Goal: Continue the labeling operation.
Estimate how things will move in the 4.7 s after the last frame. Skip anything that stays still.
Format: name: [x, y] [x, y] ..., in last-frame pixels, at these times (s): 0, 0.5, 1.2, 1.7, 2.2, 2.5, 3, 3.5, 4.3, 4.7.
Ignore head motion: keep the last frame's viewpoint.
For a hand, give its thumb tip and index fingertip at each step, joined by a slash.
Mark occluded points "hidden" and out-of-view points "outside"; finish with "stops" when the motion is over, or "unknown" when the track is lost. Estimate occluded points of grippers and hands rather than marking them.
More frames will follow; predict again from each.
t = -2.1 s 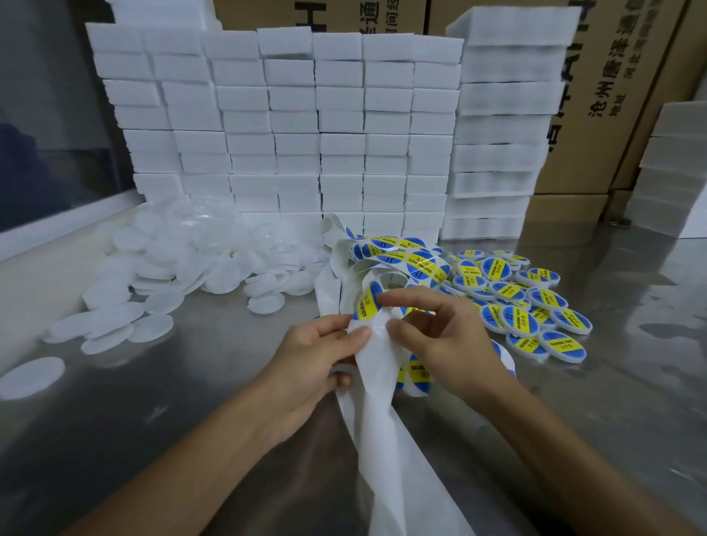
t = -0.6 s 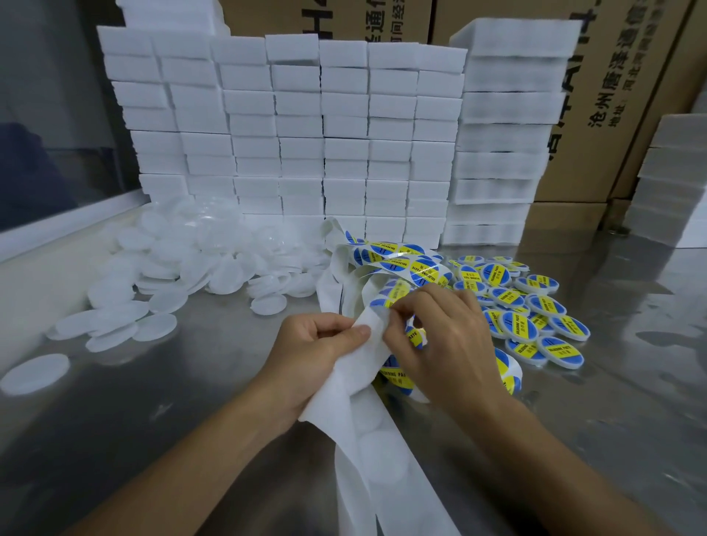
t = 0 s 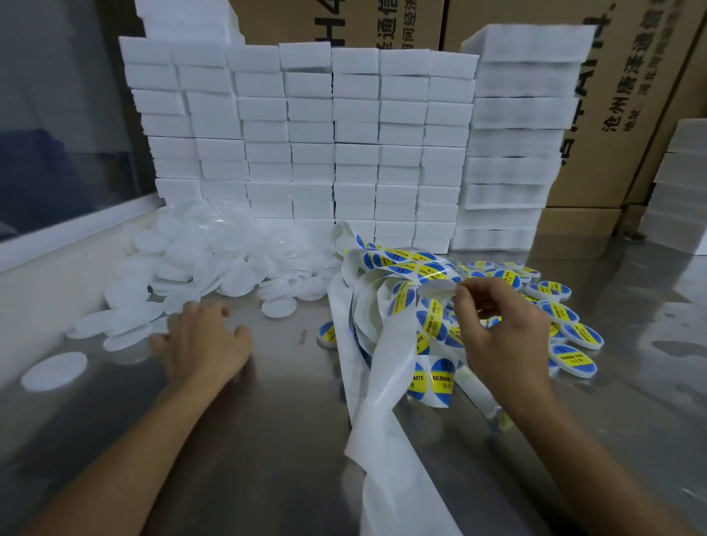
round blue and yellow label: [439, 290] [438, 277] [451, 287] [415, 288] [427, 279] [396, 297] [382, 311] [382, 312] [387, 309] [391, 309]
white plastic lid: [161, 325] [232, 324] [318, 305] [351, 309] [358, 306] [377, 309] [381, 311] [381, 312] [388, 309] [395, 309]
left hand: [241, 325]/[226, 315] [233, 328]/[224, 337] [301, 296]/[309, 309] [333, 314]/[341, 301] [342, 318]/[345, 306] [359, 319]/[361, 308] [365, 320]/[366, 309] [366, 320]/[363, 307] [376, 325]/[374, 306] [375, 330]/[382, 292]
right hand: [462, 292]/[457, 290] [457, 292]/[453, 287] [446, 297]/[448, 296] [431, 299]/[434, 292] [441, 287]/[437, 287] [420, 299]/[414, 297] [401, 313]/[403, 308] [400, 315]/[403, 309] [404, 303]/[415, 290] [381, 323]/[397, 285]

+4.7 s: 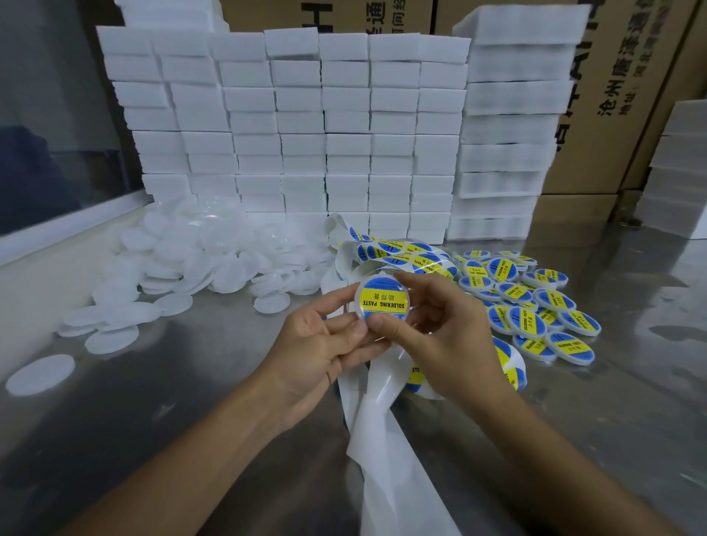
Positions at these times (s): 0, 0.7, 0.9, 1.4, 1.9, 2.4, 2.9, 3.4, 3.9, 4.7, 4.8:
label backing strip: [386, 376] [386, 376] [386, 376] [386, 376] [386, 376] [386, 376] [387, 365] [395, 357] [410, 364] [366, 363] [365, 365]
round blue and yellow label: [383, 301] [390, 320] [389, 317] [382, 332] [381, 328] [419, 292] hidden hidden hidden hidden hidden
white plastic lid: [382, 301] [390, 320] [389, 317] [382, 332] [381, 328] [417, 292] hidden hidden hidden hidden hidden
round blue and yellow label: hidden hidden hidden hidden hidden hidden [399, 295] [404, 297] [393, 298] [380, 295] [380, 296]
left hand: [368, 324]/[373, 284] [369, 333]/[384, 298] [371, 332]/[382, 298] [362, 326]/[376, 305] [366, 319]/[367, 311] [383, 326]/[375, 317] [385, 373]/[380, 324] [394, 392]/[400, 319] [386, 336]/[379, 311] [372, 319]/[383, 316] [375, 324]/[385, 320]
right hand: [373, 315]/[388, 276] [394, 298]/[412, 309] [390, 304]/[403, 293] [391, 305]/[393, 317] [389, 307]/[392, 307] [403, 303]/[417, 283] [504, 305]/[498, 302] [411, 303]/[411, 289] [401, 332]/[385, 283] [386, 316]/[383, 308] [385, 318]/[382, 311]

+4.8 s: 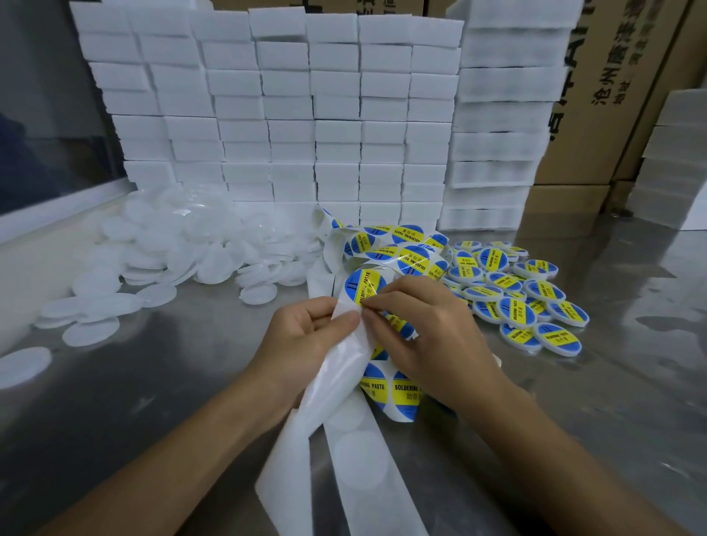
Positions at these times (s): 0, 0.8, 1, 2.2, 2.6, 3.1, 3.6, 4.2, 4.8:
label backing strip: [342, 358] [344, 348] [341, 345] [331, 346] stops
round blue and yellow label: [365, 286] [384, 290] [406, 281] [399, 267] [408, 260] [405, 262] [408, 264] [404, 254] [361, 282]
white plastic lid: [258, 294] [258, 294] [258, 294] [257, 302] [266, 307] [299, 298] [321, 293] [322, 266] [352, 285]
left hand: [360, 315]/[370, 311] [353, 320]/[368, 324] [342, 317]/[348, 331] [263, 311]/[259, 307] [258, 308]/[261, 314] [275, 291]/[295, 273] [303, 296]/[313, 272] [307, 276]/[301, 266] [332, 295]/[327, 283]
right hand: [370, 309]/[367, 302] [397, 294]/[402, 301] [429, 282]/[430, 287] [419, 281]/[416, 269] [424, 276]/[428, 254] [421, 276]/[424, 257] [422, 274]/[428, 252] [414, 273]/[413, 271] [382, 288]/[385, 278]

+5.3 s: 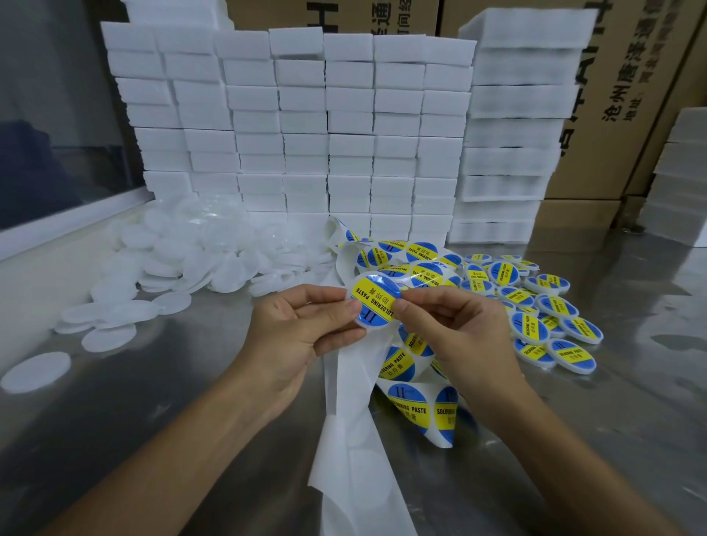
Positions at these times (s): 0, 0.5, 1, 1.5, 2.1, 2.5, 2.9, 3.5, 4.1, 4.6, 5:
label backing strip: [359, 367] [359, 367] [359, 367] [359, 367] [359, 367] [359, 367] [359, 367] [359, 367] [367, 358] [391, 366] [416, 387]
round blue and yellow label: [374, 300] [379, 304] [383, 307] [385, 306] [394, 321] [383, 319] [382, 326] [464, 285] hidden hidden hidden
white plastic lid: [372, 301] [377, 304] [381, 307] [383, 306] [392, 321] [382, 319] [382, 326] [464, 285] hidden hidden hidden
round blue and yellow label: hidden hidden hidden hidden hidden hidden hidden hidden hidden [407, 292] [440, 327]
left hand: [356, 310]/[349, 298] [371, 316]/[360, 300] [386, 333]/[378, 290] [387, 326]/[385, 281] [397, 335]/[402, 293] [370, 315]/[389, 296] [368, 305]/[383, 315] [363, 314]/[346, 304] [356, 338]/[359, 312] [387, 358]/[398, 304] [393, 398]/[424, 343]
right hand: [394, 305]/[398, 296] [395, 303]/[402, 300] [395, 303]/[402, 299] [400, 297]/[398, 296] [396, 297]/[396, 315] [394, 301]/[402, 307] [395, 304]/[395, 309] [450, 298]/[462, 280] [501, 289]/[505, 285] [415, 293]/[399, 291] [435, 297]/[442, 242]

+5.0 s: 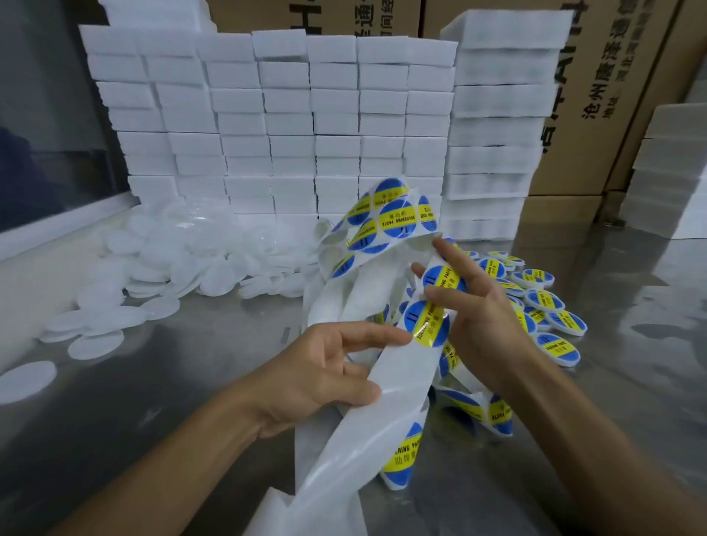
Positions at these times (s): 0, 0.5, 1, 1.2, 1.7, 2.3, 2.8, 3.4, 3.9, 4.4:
label backing strip: [400, 381] [406, 390] [343, 365] [346, 366] [344, 376] [343, 387] [340, 376] [335, 376] [346, 382] [346, 382]
round blue and yellow label: [426, 323] [403, 354] [353, 298] [360, 296] [358, 300] [361, 314] [375, 310] [403, 296] [359, 305] [354, 300]
left hand: [381, 393]/[410, 339] [405, 374]/[399, 348] [356, 315]/[357, 328] [364, 325]/[372, 321] [358, 322]/[336, 352] [357, 326]/[335, 354] [349, 328]/[334, 348] [340, 327]/[336, 338] [343, 291]/[349, 315] [337, 305]/[335, 306]
right hand: [421, 294]/[427, 239] [395, 317]/[392, 272] [363, 323]/[360, 313] [368, 319]/[365, 309] [370, 318]/[374, 322] [372, 322]/[382, 332] [389, 318]/[396, 321] [425, 302]/[429, 303] [384, 316]/[386, 315] [386, 309]/[385, 307]

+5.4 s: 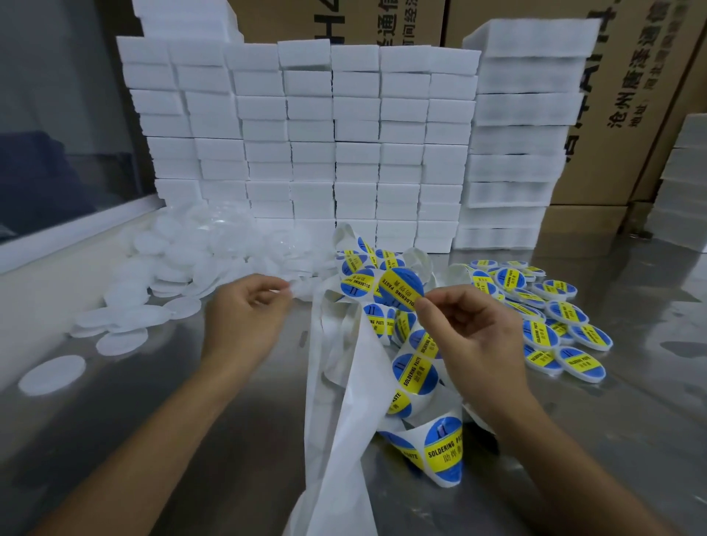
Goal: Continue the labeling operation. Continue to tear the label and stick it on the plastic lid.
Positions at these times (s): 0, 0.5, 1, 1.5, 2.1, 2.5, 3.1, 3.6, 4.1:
round blue and yellow label: [401, 288] [406, 286] [414, 288] [413, 289] [416, 268] [408, 267] [427, 272] [387, 306] [384, 307]
white plastic lid: hidden hidden [183, 330] [218, 310] [335, 276] [383, 298] [369, 299] [379, 306] [383, 307]
white plastic lid: [52, 375] [30, 376] [113, 334] [142, 334] stops
white plastic lid: hidden hidden [175, 311] [183, 312] [200, 314] stops
white plastic lid: [181, 307] [181, 307] [216, 310] [243, 312] stops
left hand: [284, 289]/[289, 285] [165, 322]/[100, 331] [207, 323]/[183, 299] [231, 325]/[235, 311] [316, 283]/[315, 266] [361, 308]/[360, 290] [352, 313]/[348, 299] [363, 319]/[361, 300] [369, 320]/[366, 302]
right hand: [418, 304]/[419, 303] [422, 301]/[424, 304] [430, 299]/[431, 303] [428, 302]/[431, 307] [424, 296]/[427, 289] [407, 306]/[420, 284] [444, 284]/[437, 285] [409, 305]/[404, 312] [407, 306]/[402, 314]

